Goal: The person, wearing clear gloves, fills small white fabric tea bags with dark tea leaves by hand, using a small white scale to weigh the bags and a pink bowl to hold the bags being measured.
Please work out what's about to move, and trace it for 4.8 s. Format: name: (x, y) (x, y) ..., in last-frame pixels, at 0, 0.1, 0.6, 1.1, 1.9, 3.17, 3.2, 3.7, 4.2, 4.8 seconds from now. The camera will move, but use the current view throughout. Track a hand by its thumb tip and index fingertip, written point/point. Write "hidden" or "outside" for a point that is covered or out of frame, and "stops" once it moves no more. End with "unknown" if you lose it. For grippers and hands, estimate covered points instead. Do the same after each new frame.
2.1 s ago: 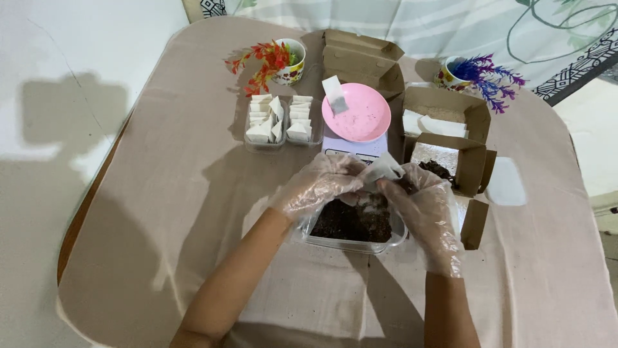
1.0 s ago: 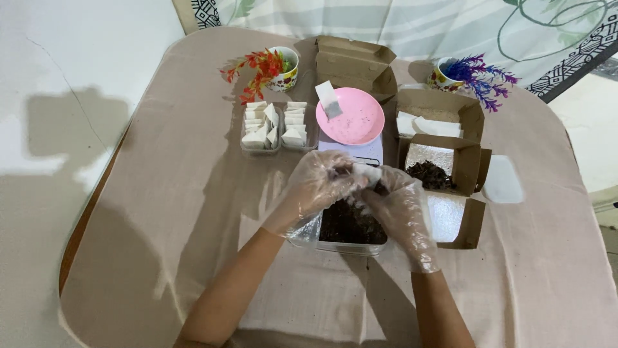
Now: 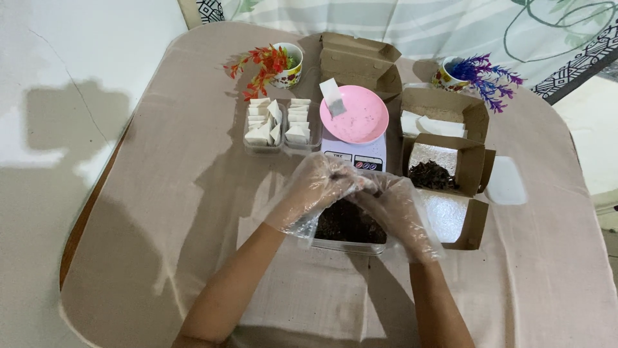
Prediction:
white filled tea bag: (361, 183) (360, 180) (350, 176) (352, 176) (368, 159) (379, 162) (376, 162) (377, 161) (382, 165) (369, 157)
left hand: (359, 176)/(354, 184) (354, 171)/(349, 177) (344, 163)/(340, 165) (347, 163)/(347, 165) (350, 164)/(348, 151) (364, 159)/(370, 148) (367, 161)/(368, 149) (376, 165)/(367, 157) (379, 174)/(373, 167) (368, 168)/(365, 158)
right hand: (343, 197)/(349, 190) (345, 199)/(354, 196) (357, 204)/(357, 199) (359, 212)/(361, 199) (358, 179)/(359, 179) (385, 163)/(384, 161) (386, 164)/(384, 161) (385, 165)/(388, 169) (385, 162)/(389, 162) (382, 156)/(383, 162)

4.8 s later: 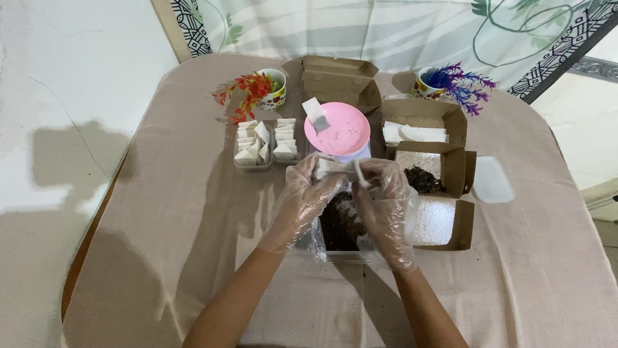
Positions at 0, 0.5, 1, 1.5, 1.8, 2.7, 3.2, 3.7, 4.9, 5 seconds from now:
white filled tea bag: (346, 168) (345, 169) (355, 165) (352, 175) (350, 179) (353, 188) (353, 196) (363, 178) (356, 184) (356, 185)
left hand: (346, 178)/(343, 169) (337, 174)/(331, 168) (344, 174)/(340, 168) (351, 173)/(350, 162) (347, 170)/(343, 166) (342, 185)/(346, 174) (339, 207)/(343, 187) (350, 195)/(342, 172) (343, 195)/(340, 188) (346, 193)/(347, 186)
right hand: (357, 166)/(359, 171) (355, 173)/(355, 170) (342, 184)/(343, 168) (344, 188)/(342, 175) (342, 195)/(338, 185) (364, 183)/(361, 176) (356, 196)/(354, 187) (379, 174)/(377, 166) (353, 190)/(353, 184) (353, 191)/(356, 187)

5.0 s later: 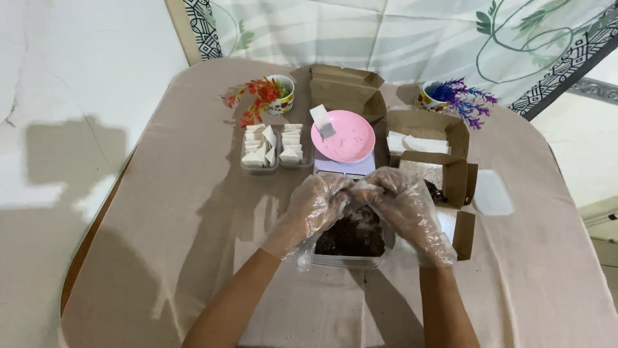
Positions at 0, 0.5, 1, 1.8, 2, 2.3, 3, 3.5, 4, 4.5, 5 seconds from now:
white filled tea bag: (361, 189) (352, 182) (349, 172) (345, 119) stops
white filled tea bag: (323, 122) (323, 122) (323, 122) (323, 122) (323, 122) (320, 122) (339, 171) (346, 172) (341, 173) (337, 173) (346, 171)
left hand: (350, 198)/(351, 191) (351, 206)/(351, 169) (350, 197)/(349, 195) (343, 199)/(338, 204) (345, 201)/(341, 203) (341, 201)/(338, 201) (343, 179)/(336, 162) (340, 170)/(338, 164) (348, 168)/(344, 166) (343, 162)/(340, 165) (366, 174)/(361, 169)
right hand: (360, 195)/(362, 191) (351, 185)/(357, 186) (359, 162)/(360, 162) (347, 89)/(345, 90) (324, 111)/(326, 98) (312, 113)/(319, 94) (350, 172)/(345, 168) (333, 186)/(337, 179) (350, 174)/(357, 177) (351, 174)/(347, 166) (350, 171)/(354, 166)

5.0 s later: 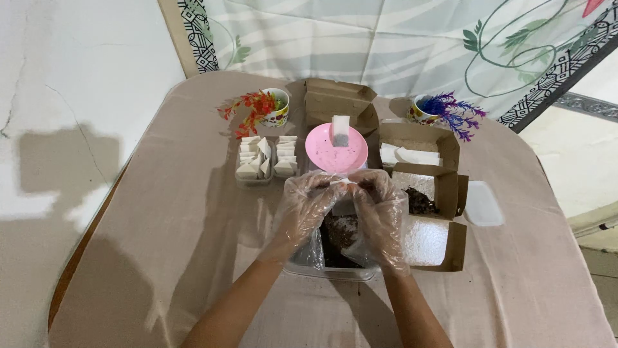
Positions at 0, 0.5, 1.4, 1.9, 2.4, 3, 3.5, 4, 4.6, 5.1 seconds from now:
white filled tea bag: (340, 184) (346, 186) (352, 191) (350, 189) (348, 186) (347, 192) (342, 194) (337, 196) (261, 131) (287, 143)
left hand: (359, 187)/(355, 182) (351, 188)/(345, 184) (352, 196)/(352, 187) (353, 194)/(353, 185) (359, 193)/(352, 184) (331, 185)/(349, 182) (349, 198)/(349, 190) (343, 196)/(342, 193) (276, 162)/(278, 160) (272, 171)/(269, 162)
right hand: (344, 184)/(348, 179) (359, 187)/(360, 181) (346, 185)/(346, 191) (349, 188)/(347, 186) (376, 185)/(364, 190) (355, 193)/(350, 186) (357, 189)/(350, 192) (346, 186)/(351, 183) (271, 136)/(283, 139) (297, 137)/(295, 141)

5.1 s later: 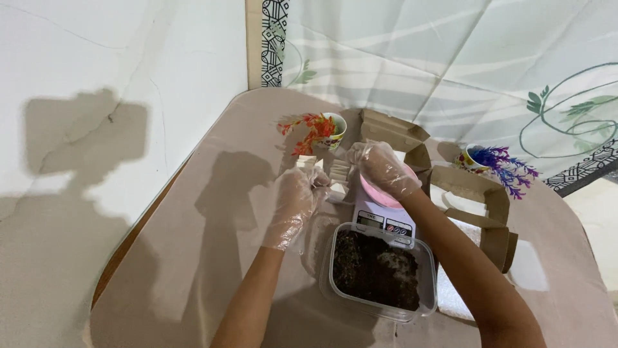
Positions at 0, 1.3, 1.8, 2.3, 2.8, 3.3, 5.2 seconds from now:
left hand: (329, 189)/(329, 180) (330, 187)/(330, 181) (348, 186)/(340, 190) (370, 208)/(373, 206) (371, 200)/(370, 198) (371, 204)/(374, 202) (422, 233)/(412, 232)
right hand: (354, 160)/(351, 163) (363, 160)/(362, 157) (370, 214)/(374, 214) (453, 184)/(463, 182) (454, 192)/(455, 191) (450, 197)/(458, 199) (421, 232)/(428, 217)

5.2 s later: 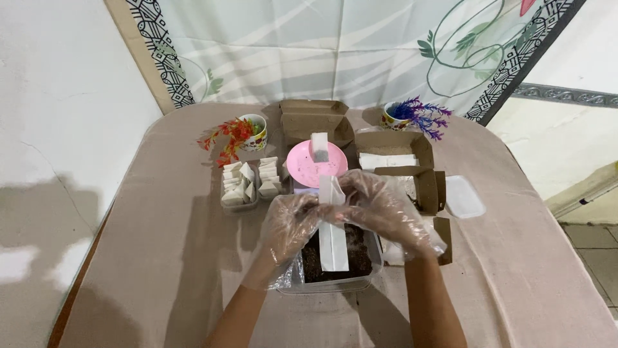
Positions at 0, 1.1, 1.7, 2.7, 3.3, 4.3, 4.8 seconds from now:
long empty white tea bag: (332, 223) (297, 189) (305, 188) (322, 193) (319, 194) (313, 206) (318, 226)
left hand: (333, 210)/(327, 211) (293, 178)/(291, 190) (290, 187)/(294, 192) (308, 194)/(311, 188) (311, 188)/(310, 189) (310, 199)/(305, 202) (324, 214)/(321, 212)
right hand: (327, 210)/(334, 193) (327, 225)/(326, 227) (322, 211)/(325, 194) (323, 191)/(334, 190) (320, 199)/(327, 202) (329, 215)/(332, 206) (331, 214)/(330, 215)

